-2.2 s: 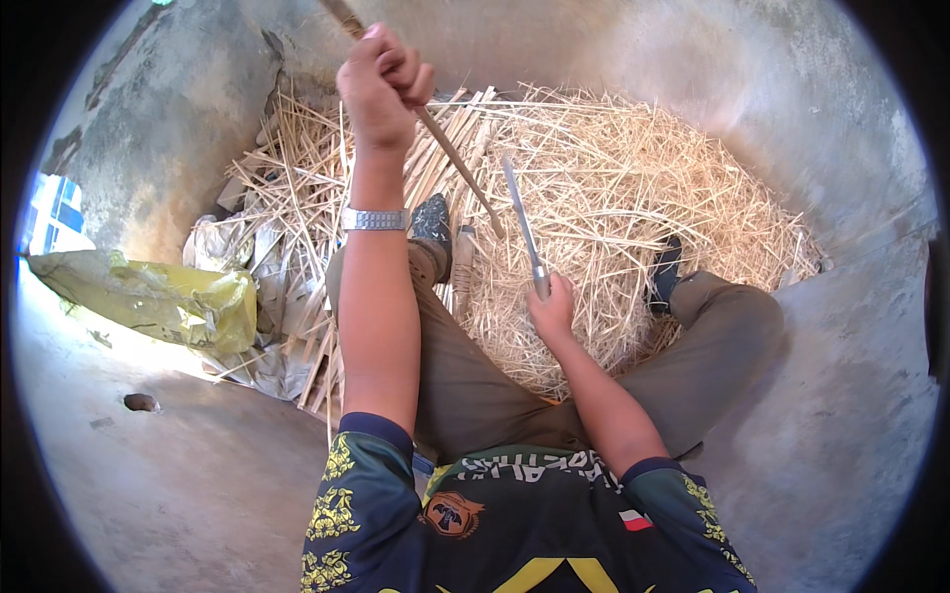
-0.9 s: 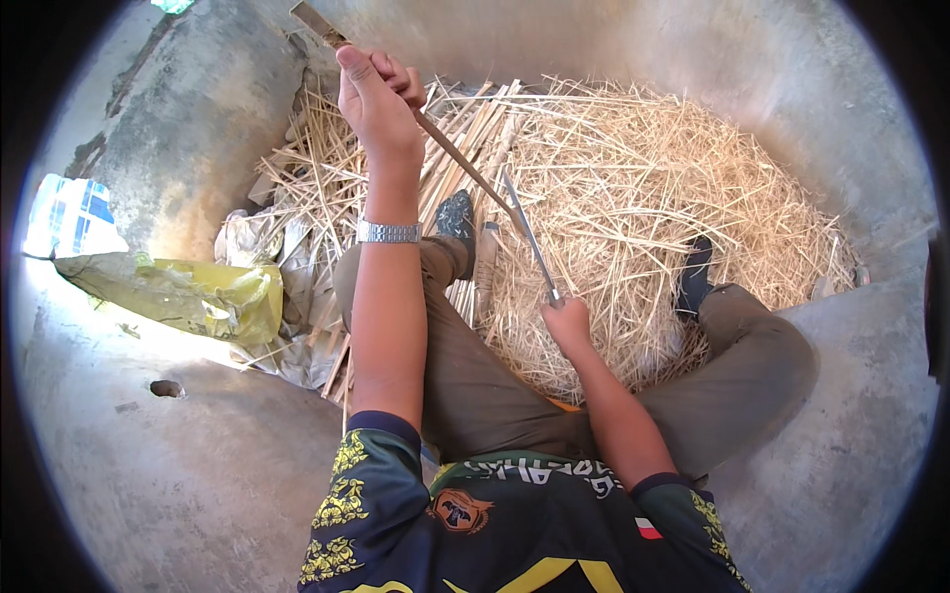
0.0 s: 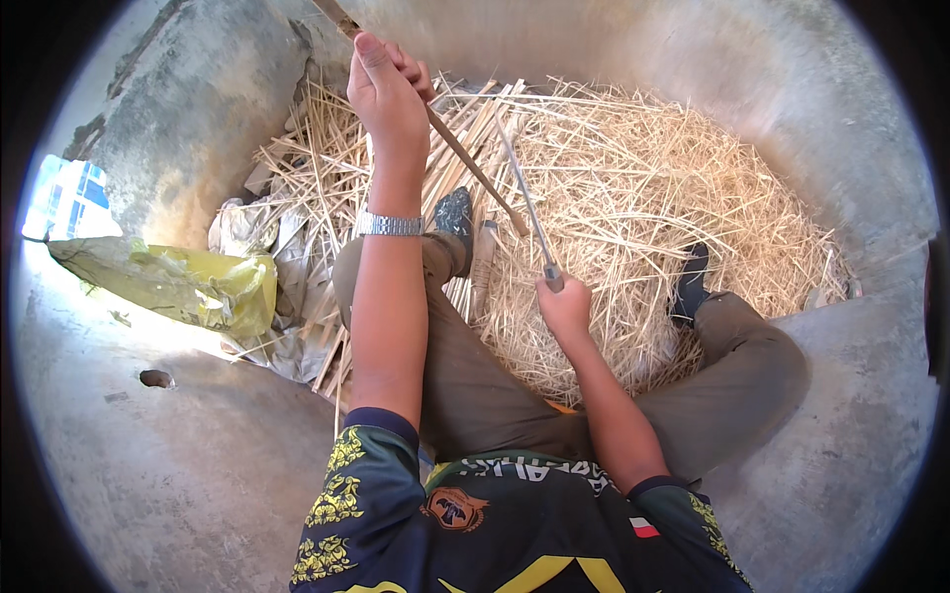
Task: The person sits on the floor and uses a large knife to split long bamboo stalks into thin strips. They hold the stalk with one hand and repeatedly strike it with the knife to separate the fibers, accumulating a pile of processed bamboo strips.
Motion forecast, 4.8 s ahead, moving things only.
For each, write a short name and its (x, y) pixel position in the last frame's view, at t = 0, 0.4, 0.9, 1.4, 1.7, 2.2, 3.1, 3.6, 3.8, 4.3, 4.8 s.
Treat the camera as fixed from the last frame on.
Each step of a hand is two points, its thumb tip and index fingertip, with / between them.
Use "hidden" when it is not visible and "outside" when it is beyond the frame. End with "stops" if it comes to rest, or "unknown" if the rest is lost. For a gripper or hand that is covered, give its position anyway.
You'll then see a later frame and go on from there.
long thin bamboo strip: (450, 139) (466, 147) (450, 148) (462, 148) (450, 150) (455, 159) (448, 149) (448, 154) (446, 154) (451, 150) (460, 150)
large knife with wooden handle: (536, 225) (535, 260) (571, 206) (537, 249) (543, 237) (545, 267) (530, 252) (547, 268) (542, 260) stops
left hand: (359, 38)/(397, 63) (399, 33)/(426, 58) (356, 39)/(381, 56) (379, 37)/(407, 54) (361, 39)/(386, 58) (380, 42)/(408, 54) (376, 44)/(402, 65) (375, 41)/(404, 64) (371, 42)/(402, 65) (388, 32)/(416, 60) (419, 26)/(445, 57)
right hand: (542, 281)/(547, 288) (545, 310)/(550, 316) (549, 269)/(555, 287) (547, 302)/(554, 309) (552, 286)/(555, 297) (556, 308)/(562, 313) (541, 306)/(548, 315) (552, 311)/(560, 316) (554, 306)/(561, 313) (555, 306)/(559, 313) (542, 315)/(551, 321)

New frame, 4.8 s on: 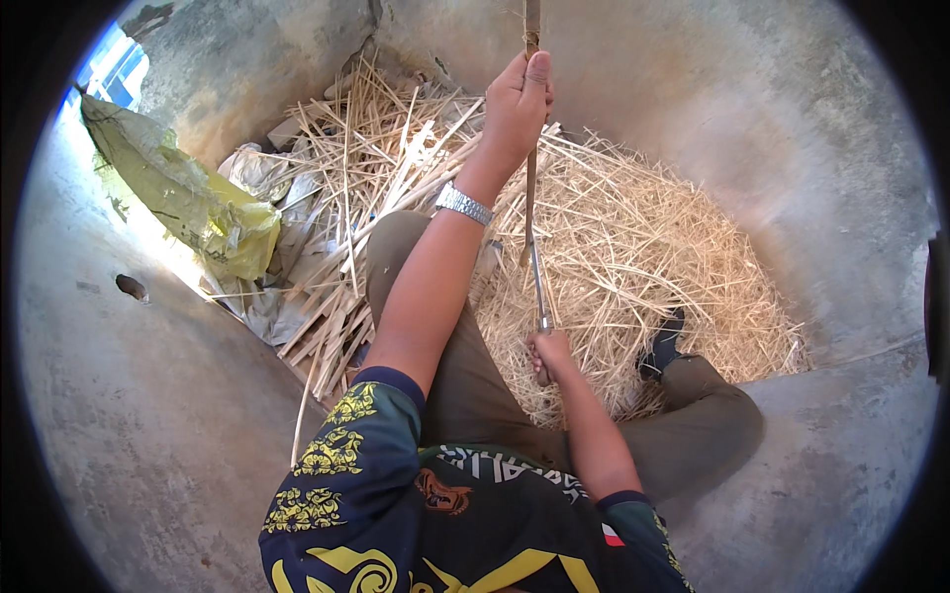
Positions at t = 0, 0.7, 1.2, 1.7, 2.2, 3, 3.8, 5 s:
long thin bamboo strip: (531, 166) (497, 169) (458, 157) (517, 176) (529, 185) (529, 179) (528, 161) (544, 178)
large knife with wooden handle: (539, 289) (524, 283) (580, 252) (625, 221) (523, 292) (521, 284) (577, 249) (537, 304)
left hand: (543, 54)/(546, 86) (471, 35)/(490, 69) (392, 43)/(413, 68) (485, 42)/(504, 77) (519, 65)/(523, 100) (518, 69)/(529, 87) (432, 34)/(475, 67) (497, 58)/(513, 94)
right hand: (527, 339)/(535, 346) (515, 341)/(526, 340) (544, 302)/(556, 309) (562, 281)/(572, 298) (524, 335)/(529, 346) (513, 328)/(519, 331) (546, 296)/(558, 305) (525, 337)/(528, 346)

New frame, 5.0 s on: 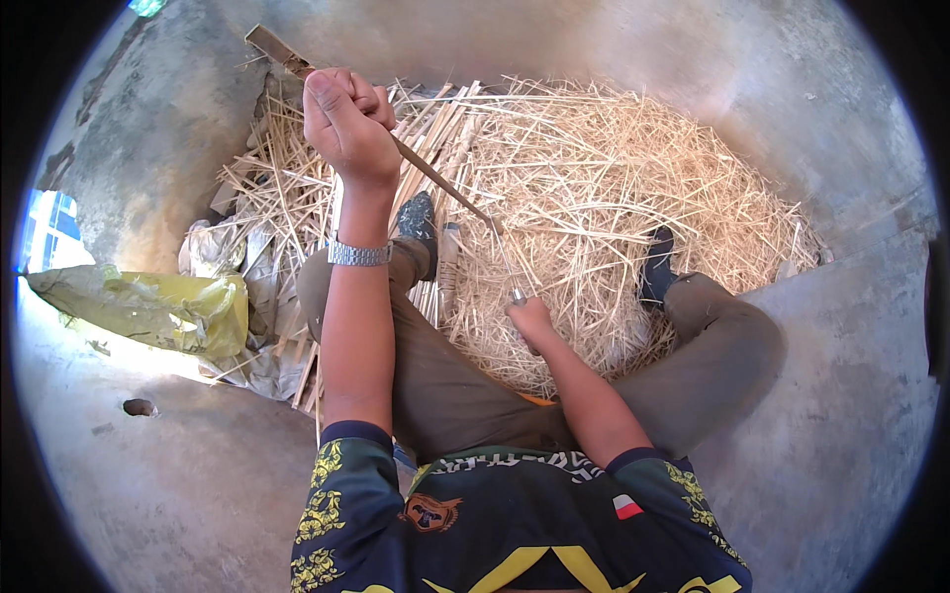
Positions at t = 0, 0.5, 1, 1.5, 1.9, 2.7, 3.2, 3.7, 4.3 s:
long thin bamboo strip: (420, 165) (421, 158) (399, 159) (399, 159) (394, 160) (407, 173) (406, 177) (401, 173) (404, 161)
large knife with wooden handle: (509, 271) (506, 254) (512, 219) (500, 254) (522, 204) (513, 245) (529, 208) (512, 209) (507, 259)
left hand: (309, 74)/(351, 95) (331, 65)/(365, 85) (278, 76)/(335, 97) (283, 72)/(340, 105) (349, 53)/(343, 99) (356, 44)/(367, 85) (352, 42)/(369, 82) (333, 53)/(350, 93) (340, 47)/(355, 84)
right hand: (509, 309)/(515, 316) (498, 285)/(512, 298) (502, 276)/(512, 291) (513, 303)/(519, 312) (520, 265)/(523, 279) (520, 301)/(527, 312) (514, 278)/(521, 296) (517, 273)/(526, 289) (509, 311)/(517, 317)

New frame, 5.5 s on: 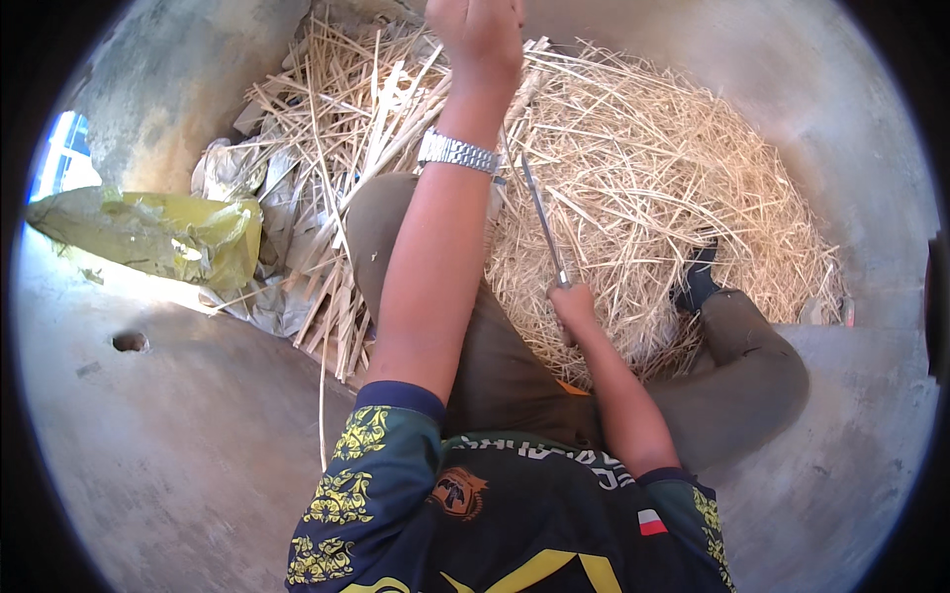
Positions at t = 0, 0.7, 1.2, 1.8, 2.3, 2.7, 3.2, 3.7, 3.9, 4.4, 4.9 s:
long thin bamboo strip: (505, 139) (503, 92) (499, 103) (490, 104) (497, 118) (505, 118) (487, 106) (496, 107) stops
large knife with wooden handle: (548, 237) (547, 224) (555, 216) (558, 240) (555, 242) (582, 192) (576, 211) (553, 247) (559, 204) (557, 216) (578, 208)
left hand: outside outside outside outside outside outside outside/(405, 3) outside/(416, 2) outside/(414, 1) outside outside
right hand: (554, 288)/(558, 298) (551, 281)/(556, 289) (550, 275)/(559, 282) (564, 292)/(566, 300) (548, 292)/(552, 298) (557, 259)/(562, 275) (563, 264)/(565, 279) (550, 294)/(552, 302) (547, 263)/(551, 275) stops

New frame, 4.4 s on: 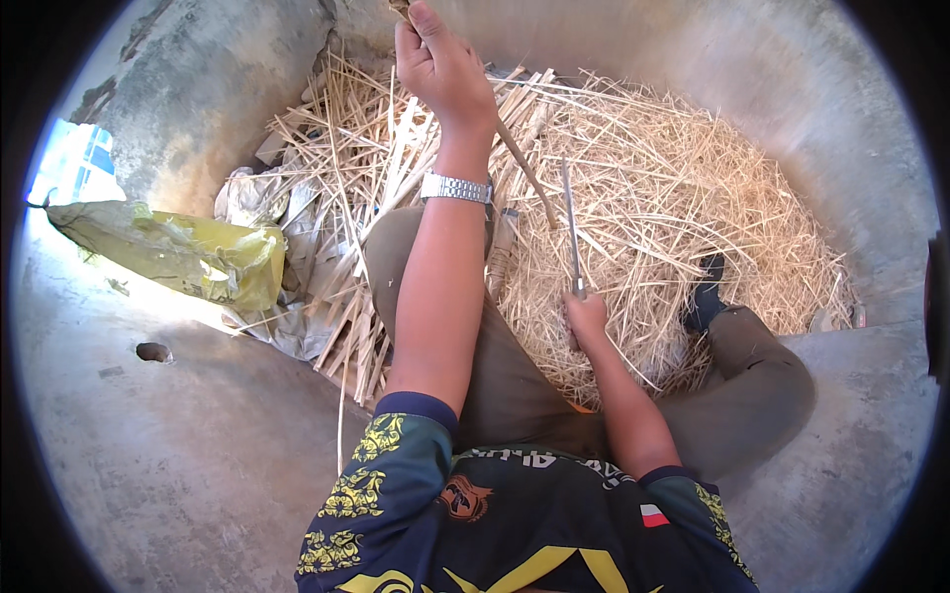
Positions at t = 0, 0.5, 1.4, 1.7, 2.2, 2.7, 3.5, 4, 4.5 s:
long thin bamboo strip: (508, 139) (510, 140) (503, 146) (506, 151) (501, 149) (498, 137) (395, 226) (436, 132) (513, 153)
large knife with wooden handle: (573, 245) (594, 237) (573, 224) (571, 276) (569, 283) (566, 264) (577, 281) (574, 278) (572, 272)
left hand: (417, 10)/(444, 42) (419, 7)/(452, 38) (408, 17)/(439, 47) (408, 18)/(440, 50) (405, 17)/(435, 50) (361, 10)/(407, 42) (44, 318)/(103, 285) (258, 78)/(312, 54) (425, 10)/(466, 32)
right hand: (566, 295)/(569, 306) (568, 294)/(573, 301) (569, 283)/(572, 295) (574, 316)/(580, 326) (568, 327)/(570, 331) (568, 309)/(572, 313) (571, 320)/(576, 324) stops

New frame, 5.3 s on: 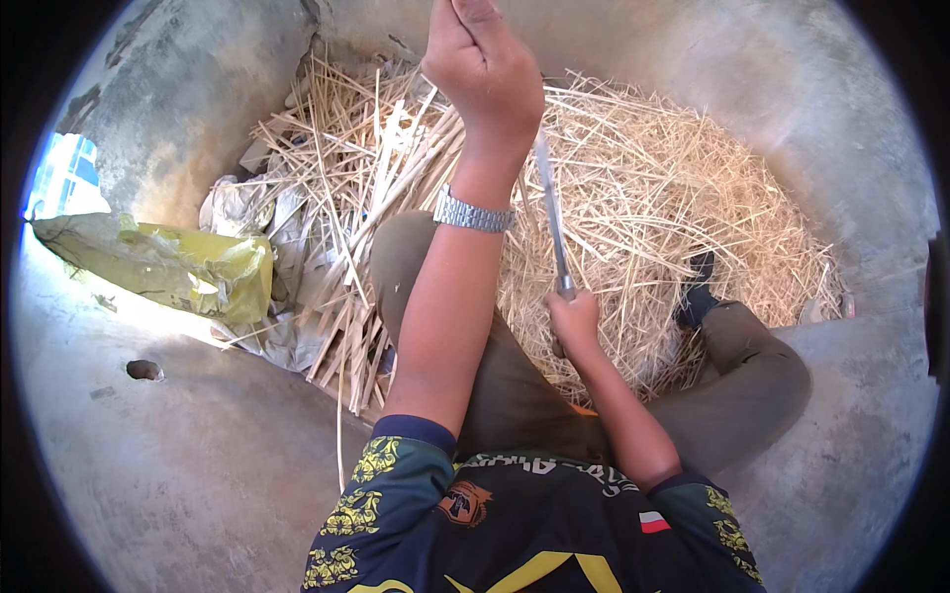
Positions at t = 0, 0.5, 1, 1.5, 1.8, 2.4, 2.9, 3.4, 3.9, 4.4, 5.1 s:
long thin bamboo strip: (522, 187) (521, 176) (527, 190) (520, 165) (529, 168) (518, 173) (519, 186) (515, 190) (521, 191) (518, 207) (512, 199)
large knife with wooden handle: (555, 234) (546, 253) (589, 237) (544, 247) (606, 222) (564, 232) (546, 262) (584, 206) (542, 262) (591, 222) (560, 193)
left hand: outside/(507, 17) outside/(506, 13) outside/(513, 29) outside/(483, 24) outside/(516, 20) outside/(486, 32) outside/(527, 32) outside/(522, 37) outside/(538, 34) outside/(524, 37) (475, 4)/(505, 59)
right hand: (550, 295)/(555, 306) (547, 312)/(553, 322) (556, 291)/(560, 306) (534, 303)/(543, 313) (559, 282)/(561, 297) (546, 289)/(558, 297) (553, 311)/(558, 319) (555, 272)/(564, 282) (539, 315)/(543, 325) (557, 275)/(559, 293) (550, 259)/(559, 279)

